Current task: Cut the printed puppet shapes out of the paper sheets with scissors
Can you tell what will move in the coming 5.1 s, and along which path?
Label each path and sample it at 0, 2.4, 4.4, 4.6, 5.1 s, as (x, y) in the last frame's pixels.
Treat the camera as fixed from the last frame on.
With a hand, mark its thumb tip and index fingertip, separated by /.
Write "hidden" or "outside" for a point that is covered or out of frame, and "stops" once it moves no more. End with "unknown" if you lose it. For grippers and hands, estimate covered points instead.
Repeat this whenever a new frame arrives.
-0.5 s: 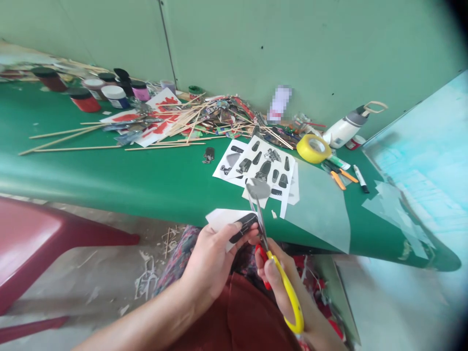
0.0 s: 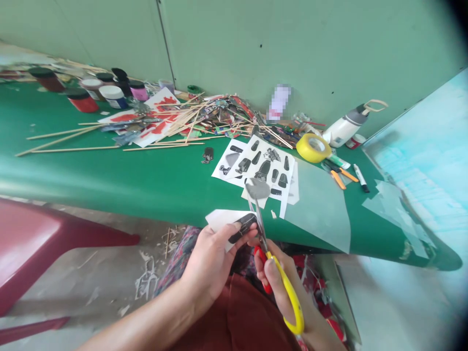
scissors with yellow and red handles: (268, 255) (265, 253) (246, 257) (248, 259) (257, 268)
small white paper piece with a black printed shape: (233, 225) (227, 221) (199, 232) (199, 235) (214, 234)
left hand: (243, 220)/(245, 219) (237, 218)/(240, 216) (215, 225)/(218, 222) (215, 229)/(219, 227) (230, 227)/(233, 226)
right hand: (264, 257)/(253, 261) (262, 255)/(246, 245) (243, 258)/(229, 256) (243, 264)/(228, 252) (253, 274)/(236, 255)

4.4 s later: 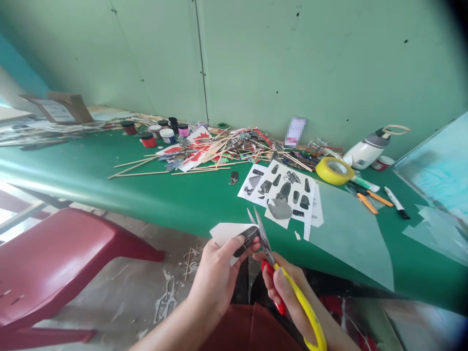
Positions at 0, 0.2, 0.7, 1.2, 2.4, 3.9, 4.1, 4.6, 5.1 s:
scissors with yellow and red handles: (275, 266) (277, 270) (285, 280) (288, 270) (291, 267) (293, 268) stops
small white paper piece with a black printed shape: (236, 238) (236, 240) (247, 242) (252, 234) (256, 233) (257, 233) (256, 233) stops
left hand: (248, 233)/(250, 231) (249, 236)/(252, 235) (260, 236)/(263, 236) (264, 229)/(266, 230) stops
right hand: (273, 265)/(258, 266) (273, 271)/(257, 264) (283, 281)/(264, 269) (287, 270)/(268, 261) (287, 269)/(269, 252) (290, 265)/(272, 260) (291, 265)/(272, 260) (289, 265)/(273, 264) (287, 269)/(271, 268)

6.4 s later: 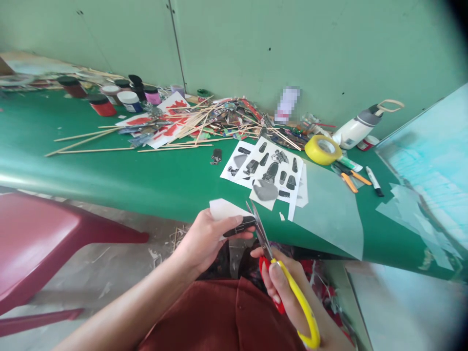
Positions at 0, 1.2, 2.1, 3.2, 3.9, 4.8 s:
scissors with yellow and red handles: (273, 261) (261, 259) (266, 261) stops
small white paper piece with a black printed shape: (233, 216) (231, 208) (233, 208) (237, 205) stops
right hand: (267, 261)/(254, 259) (254, 261)/(244, 253) (259, 259)/(246, 254) (262, 262)/(247, 258) (264, 266)/(247, 258) (266, 262)/(246, 257)

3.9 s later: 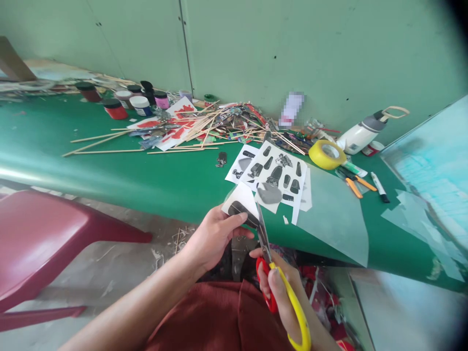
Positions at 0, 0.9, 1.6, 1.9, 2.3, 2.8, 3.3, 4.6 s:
small white paper piece with a black printed shape: (242, 207) (241, 206) (242, 204) (243, 204) (244, 206) (244, 208) (247, 209) (252, 211)
left hand: (252, 213)/(257, 216) (250, 213)/(253, 215) (252, 212)/(254, 212) (251, 213)/(252, 214) (251, 216)/(252, 211) (247, 211)/(248, 212) (252, 213)/(252, 215) (255, 218)/(253, 221)
right hand: (268, 267)/(251, 259) (270, 263)/(250, 258) (268, 265)/(250, 264) (266, 263)/(250, 266) (262, 267)/(250, 268) stops

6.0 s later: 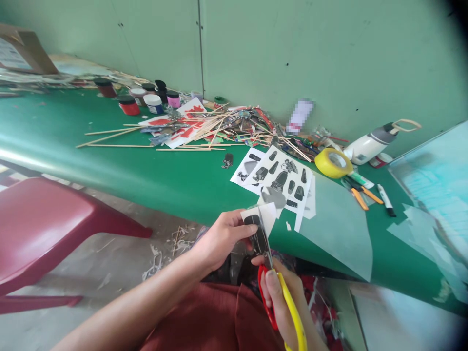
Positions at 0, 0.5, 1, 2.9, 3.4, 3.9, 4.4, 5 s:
scissors with yellow and red handles: hidden hidden (272, 269) (266, 268) (266, 259) (279, 258) (278, 262) (275, 262)
small white paper piece with a black printed shape: (259, 220) (260, 220) (261, 219) (263, 225) (263, 216) (277, 222) (273, 224) (271, 223)
left hand: (263, 227)/(263, 230) (263, 226)/(262, 230) (258, 213)/(251, 222) (261, 222)/(255, 231) (261, 211)/(258, 218) (277, 218)/(270, 226) (273, 221)/(265, 230) (268, 220)/(262, 231)

